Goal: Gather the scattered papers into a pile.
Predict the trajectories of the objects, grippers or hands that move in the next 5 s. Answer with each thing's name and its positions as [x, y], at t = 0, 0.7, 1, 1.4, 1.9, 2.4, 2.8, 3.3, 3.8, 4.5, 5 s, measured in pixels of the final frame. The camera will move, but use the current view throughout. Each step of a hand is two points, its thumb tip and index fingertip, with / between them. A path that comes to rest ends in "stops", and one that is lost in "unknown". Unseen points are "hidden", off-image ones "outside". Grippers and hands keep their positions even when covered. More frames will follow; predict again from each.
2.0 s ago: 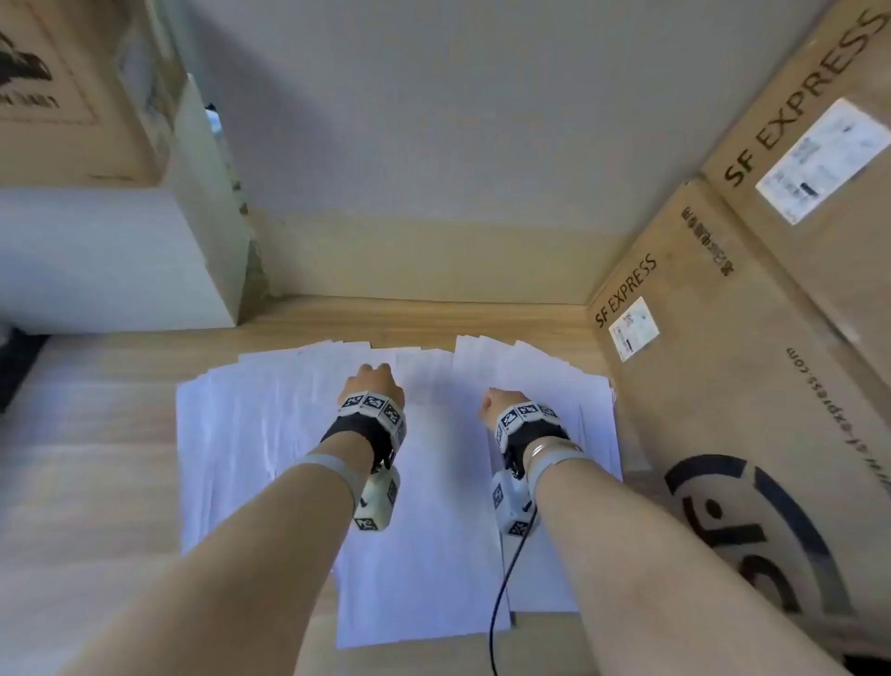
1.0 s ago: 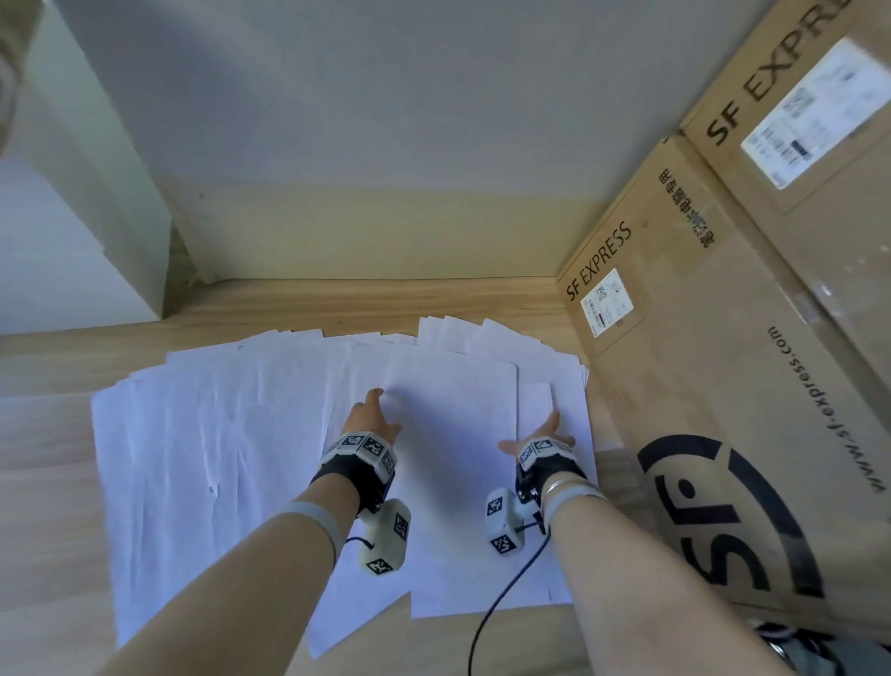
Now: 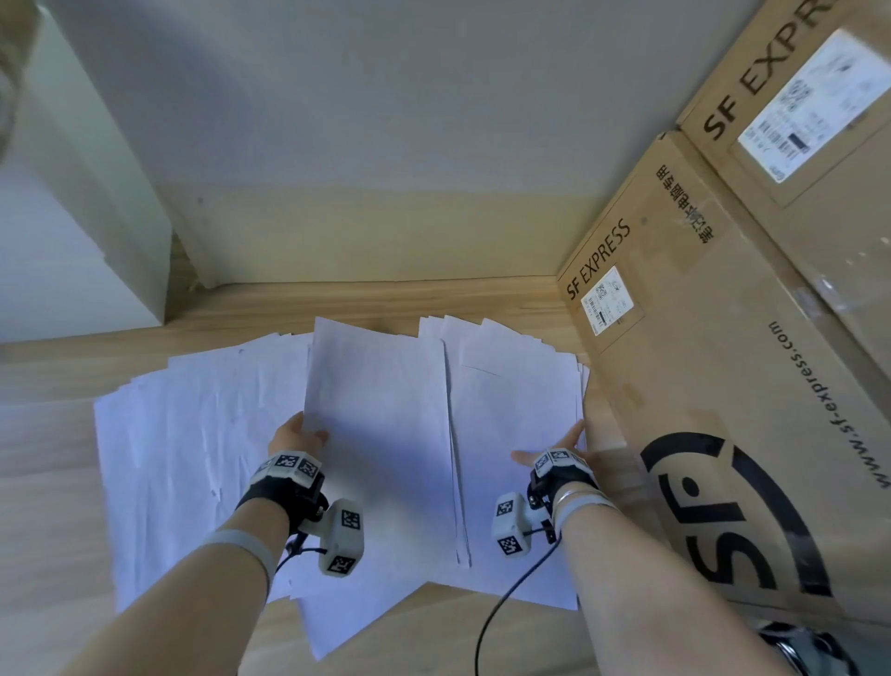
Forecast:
stack of white paper sheets: [379, 446] [359, 459] [352, 466] [369, 451] [365, 452] [348, 458] [348, 459] [350, 460] [372, 450] [346, 356] [309, 341]
left hand: [320, 435]/[316, 420] [296, 450]/[297, 437] [285, 451]/[287, 437] [282, 419]/[269, 430] [293, 454]/[284, 437] [287, 452]/[272, 448] [283, 457]/[267, 446] [270, 462]/[273, 451] [276, 427]/[262, 434] [259, 395]/[256, 381] [239, 375]/[213, 335]
right hand: [511, 457]/[584, 423] [568, 387]/[567, 381] [540, 379]/[530, 376] [442, 416]/[437, 404] [447, 413]/[458, 412] [499, 453]/[575, 416] [538, 444]/[548, 446] [588, 399]/[591, 403] [456, 427]/[455, 419] [409, 354]/[438, 319] [370, 359]/[389, 341]

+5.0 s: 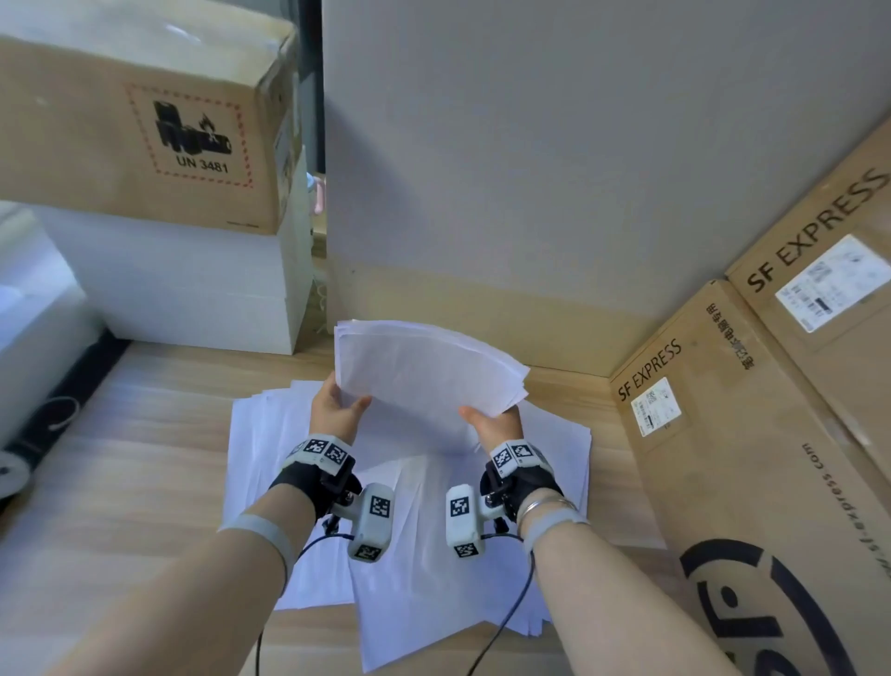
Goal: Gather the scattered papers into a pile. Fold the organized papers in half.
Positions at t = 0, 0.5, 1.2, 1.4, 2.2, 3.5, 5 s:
stack of white paper sheets: [425, 383] [415, 386] [387, 422] [369, 455] [371, 468] [409, 471] [373, 472]
left hand: [368, 398]/[355, 365] [373, 386]/[351, 364] [331, 433]/[329, 436] [318, 465]/[312, 465] [323, 480]/[311, 479] [328, 481]/[315, 484] [316, 502]/[307, 486]
right hand: [462, 408]/[476, 398] [442, 400]/[452, 391] [446, 428]/[448, 424] [504, 492]/[535, 484] [554, 513]/[559, 527] [496, 470]/[495, 464] [575, 483]/[573, 489]

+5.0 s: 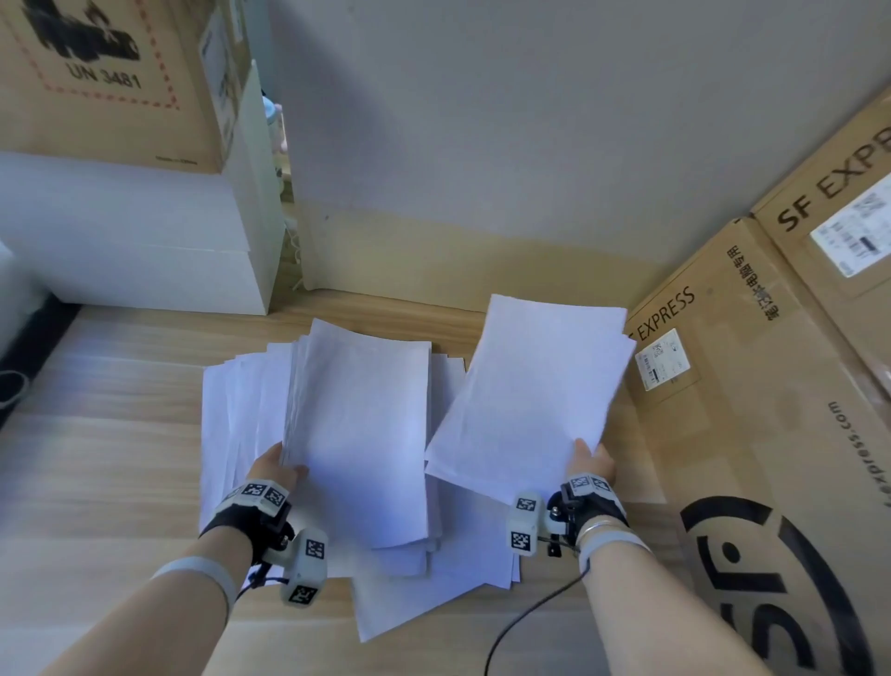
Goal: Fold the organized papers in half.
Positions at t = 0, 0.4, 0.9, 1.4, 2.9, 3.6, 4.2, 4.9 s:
stack of white paper sheets: [362, 439] [349, 435] [396, 429] [381, 407] [397, 347] [387, 357] [366, 408] [332, 429]
left hand: [302, 474]/[292, 456] [295, 479]/[292, 457] [293, 478]/[297, 456] [322, 455]/[314, 430] [352, 351]/[330, 321] [333, 371]/[325, 365] [315, 429]/[314, 416] [278, 452]/[273, 442]
right hand: [576, 445]/[573, 449] [546, 421]/[552, 426] [513, 431]/[513, 427] [417, 454]/[451, 409] [489, 267]/[487, 283] [446, 392]/[445, 387] [505, 450]/[533, 440] [524, 471]/[554, 472]

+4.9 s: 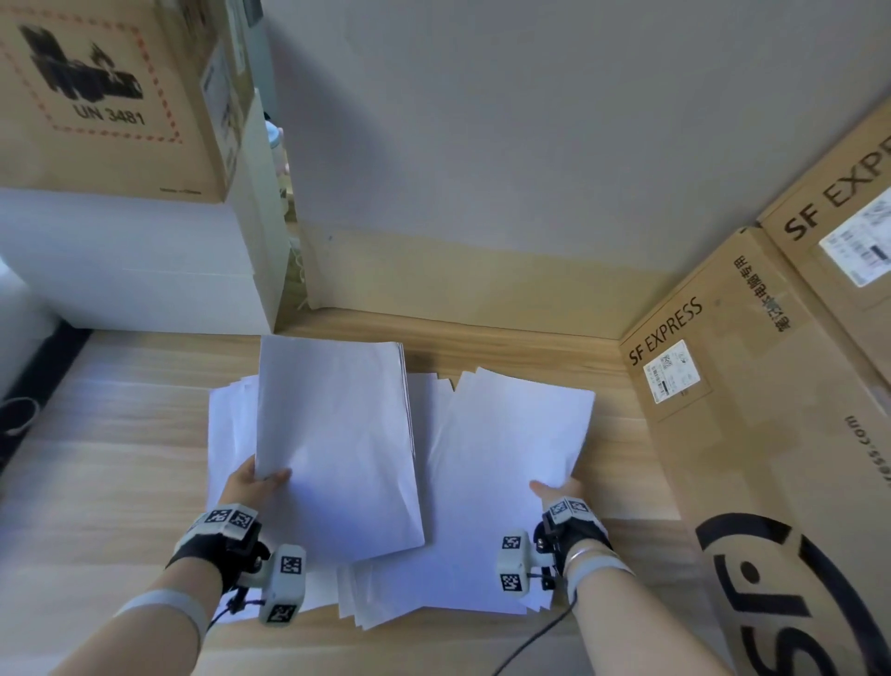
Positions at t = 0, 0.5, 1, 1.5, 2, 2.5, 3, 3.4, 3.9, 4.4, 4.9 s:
stack of white paper sheets: [338, 449] [330, 461] [345, 461] [348, 463] [382, 456] [351, 450] [374, 454] [334, 449] [369, 453] [381, 388] [399, 373]
left hand: [285, 474]/[279, 463] [275, 491]/[268, 477] [290, 490]/[285, 480] [292, 489]/[287, 478] [298, 481]/[292, 473] [282, 487]/[271, 478] [314, 486]/[305, 477] [269, 485]/[256, 480] [283, 462]/[276, 469] [314, 450]/[305, 439] [351, 383]/[322, 348]
right hand: [533, 490]/[563, 489] [487, 494]/[513, 471] [457, 485]/[484, 489] [585, 447]/[589, 450] [463, 456]/[479, 456] [433, 442]/[458, 432] [495, 472]/[497, 480] [559, 439]/[561, 435] [449, 454]/[444, 442] [435, 408]/[443, 393] [458, 351]/[475, 331]

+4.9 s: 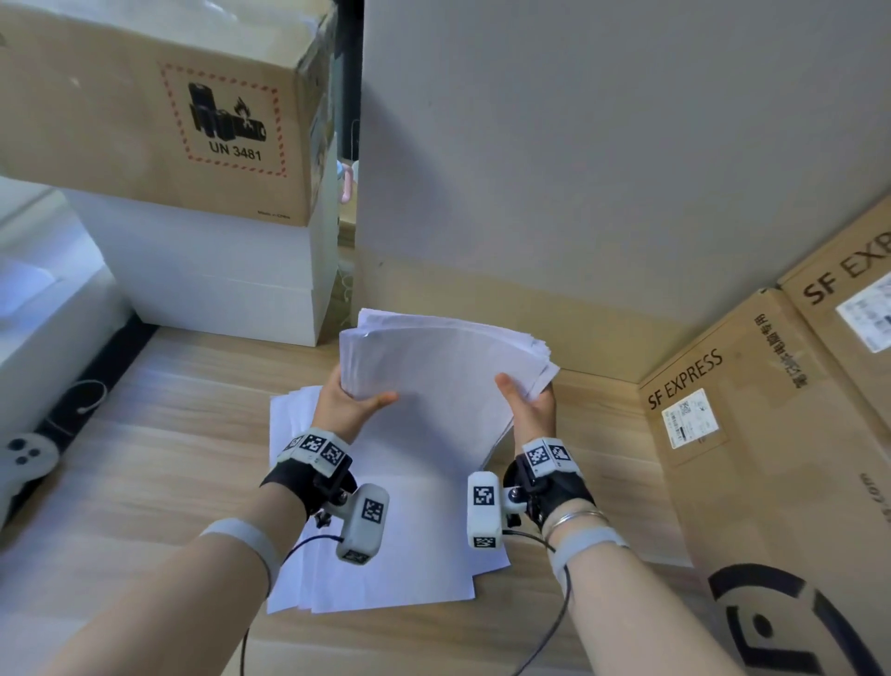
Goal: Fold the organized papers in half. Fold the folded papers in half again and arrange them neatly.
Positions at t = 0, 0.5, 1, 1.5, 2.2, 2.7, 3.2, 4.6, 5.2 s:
stack of white paper sheets: [439, 390] [438, 389] [439, 407] [437, 403] [422, 413] [355, 447] [442, 452] [396, 476] [397, 477]
left hand: [395, 395]/[372, 361] [373, 314]/[371, 322] [351, 301]/[350, 335] [336, 322]/[365, 339] [376, 437]/[374, 438] [308, 474]/[299, 478] [400, 469]/[390, 478] [350, 491]/[330, 496] [353, 499]/[335, 495]
right hand: [494, 376]/[511, 359] [526, 345]/[533, 341] [473, 394]/[488, 374] [468, 419]/[480, 408] [466, 406]/[471, 409] [479, 496]/[493, 474] [507, 512]/[530, 488] [631, 464]/[626, 460] [643, 423]/[634, 417]

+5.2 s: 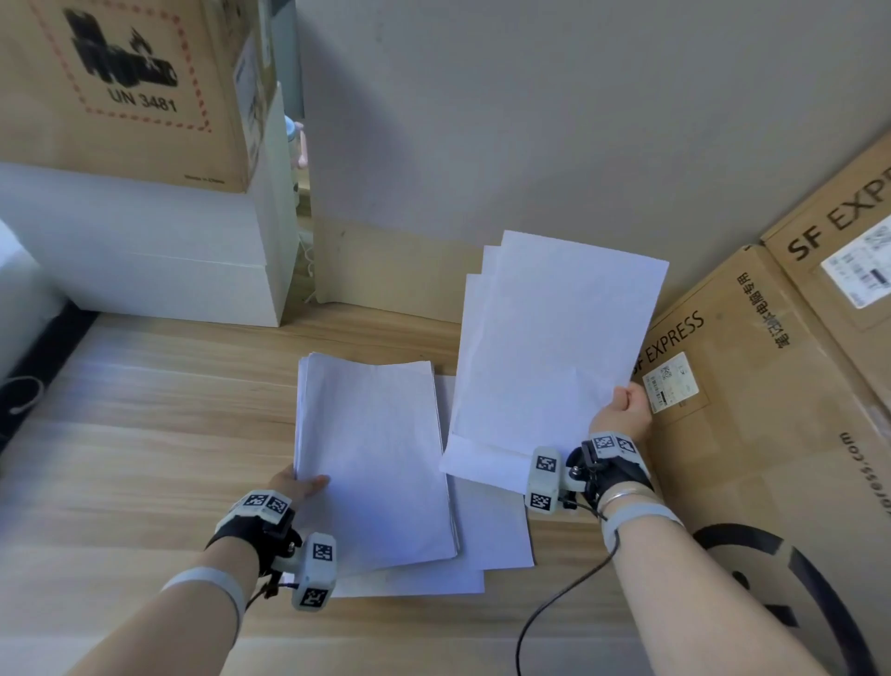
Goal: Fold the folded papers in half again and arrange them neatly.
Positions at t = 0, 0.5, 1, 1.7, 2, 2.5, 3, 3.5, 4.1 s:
stack of white paper sheets: [373, 460] [399, 451] [373, 450] [360, 451] [356, 455] [354, 457] [366, 465] [416, 377] [431, 388]
left hand: [327, 486]/[309, 481] [327, 482]/[310, 479] [332, 478]/[316, 470] [299, 496]/[284, 481] [299, 496]/[283, 481] [299, 496]/[284, 483] [334, 470]/[306, 469] [353, 435]/[344, 412] [392, 361]/[357, 326]
right hand: [624, 391]/[615, 386] [524, 426]/[515, 421] [443, 465]/[432, 444] [444, 482]/[464, 475] [490, 474]/[496, 466] [585, 440]/[590, 435] [428, 469]/[433, 446] [454, 409]/[463, 402] [493, 370]/[507, 355]

